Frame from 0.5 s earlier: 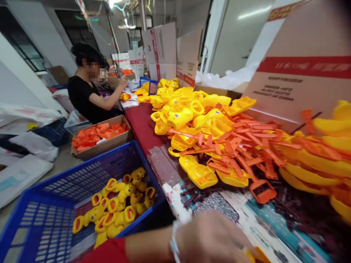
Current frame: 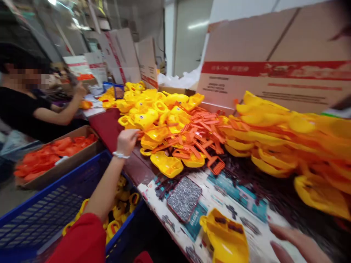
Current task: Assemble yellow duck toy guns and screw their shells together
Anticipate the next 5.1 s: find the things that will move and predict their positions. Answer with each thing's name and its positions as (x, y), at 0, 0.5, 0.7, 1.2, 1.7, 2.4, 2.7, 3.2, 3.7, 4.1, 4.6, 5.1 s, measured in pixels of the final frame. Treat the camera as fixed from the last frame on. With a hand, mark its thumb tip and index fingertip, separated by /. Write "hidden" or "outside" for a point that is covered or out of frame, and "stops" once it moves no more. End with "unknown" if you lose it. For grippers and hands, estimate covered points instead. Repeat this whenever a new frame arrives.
yellow duck shell half (inner side up): (226, 240) (228, 261) outside outside outside outside outside outside outside outside outside outside
orange trigger lever: (154, 134) outside outside outside outside outside outside outside outside outside outside outside
left hand: (141, 133)/(140, 131) (224, 242)/(233, 251) (219, 217)/(231, 212) (221, 221)/(234, 215) (223, 226)/(240, 222) (247, 246)/(243, 231) (246, 245)/(244, 233) outside outside/(242, 261) (239, 236)/(238, 232) (240, 241)/(238, 235) (238, 240)/(236, 236)

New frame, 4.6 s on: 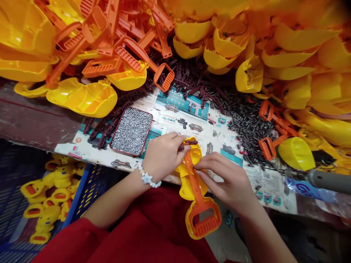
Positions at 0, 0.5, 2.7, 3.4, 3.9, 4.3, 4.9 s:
yellow duck shell half (inner side up): (192, 184) (192, 185) (188, 132) (204, 143) (204, 142) (202, 142) (222, 111)
orange trigger lever: (197, 190) (199, 192) (178, 139) (199, 162) (199, 158) (194, 159) (177, 172)
yellow duck shell half with screw holes: hidden hidden (263, 154) (219, 159) (217, 157) (214, 157) (242, 129)
left hand: (187, 146)/(185, 142) (186, 147)/(184, 143) (151, 154)/(155, 142) (168, 183)/(183, 166) (166, 180)/(181, 163) (174, 189)/(178, 166) (158, 170)/(159, 157)
right hand: (203, 167)/(198, 170) (194, 158)/(190, 159) (326, 148)/(262, 144) (232, 149)/(243, 140) (230, 149)/(242, 140) (226, 150)/(241, 142) (188, 168)/(188, 158)

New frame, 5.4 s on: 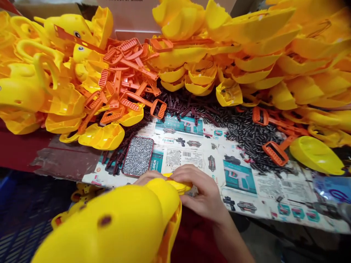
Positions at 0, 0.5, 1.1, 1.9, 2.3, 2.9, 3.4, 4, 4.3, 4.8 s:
yellow duck shell half (inner side up): (165, 226) (180, 172) (177, 164) (180, 168) (180, 168) (182, 173) (181, 173) (184, 176) (183, 174) (186, 174)
orange trigger lever: (167, 241) (219, 191) (214, 175) (214, 180) (215, 183) hidden hidden hidden hidden hidden
yellow duck shell half with screw holes: (126, 223) (181, 195) (176, 184) (177, 182) (177, 185) (180, 191) (181, 190) (183, 195) (182, 192) (185, 192)
right hand: (176, 200)/(174, 183) (217, 161)/(217, 176) (166, 199)/(173, 168) (165, 197)/(173, 168) (170, 198)/(177, 169) (192, 181)/(186, 171) (192, 177)/(186, 169) (195, 179)/(188, 171) (195, 180)/(188, 171) (197, 179)/(191, 170)

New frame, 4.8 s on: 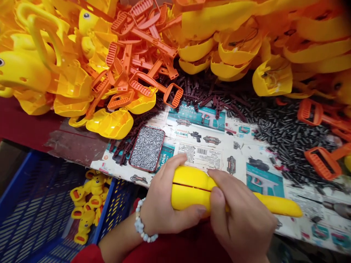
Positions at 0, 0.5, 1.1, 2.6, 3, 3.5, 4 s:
yellow duck shell half (inner side up): (203, 178) (203, 179) (203, 177) (158, 135) (197, 164) (176, 152) (142, 190)
orange trigger lever: hidden hidden hidden (167, 159) (160, 143) (151, 123) (45, 209)
yellow duck shell half with screw holes: (201, 200) (201, 200) (199, 201) (138, 150) (194, 186) (174, 168) (141, 220)
left hand: (208, 213)/(188, 162) (208, 216)/(192, 172) (200, 212)/(187, 171) (138, 167)/(161, 158) (202, 196)/(178, 170) (182, 193)/(168, 157) (156, 226)/(147, 163)
right hand: (219, 188)/(210, 174) (221, 185)/(210, 178) (227, 181)/(209, 177) (196, 208)/(197, 212) (251, 157)/(221, 160) (243, 163)/(219, 161) (207, 215)/(208, 211)

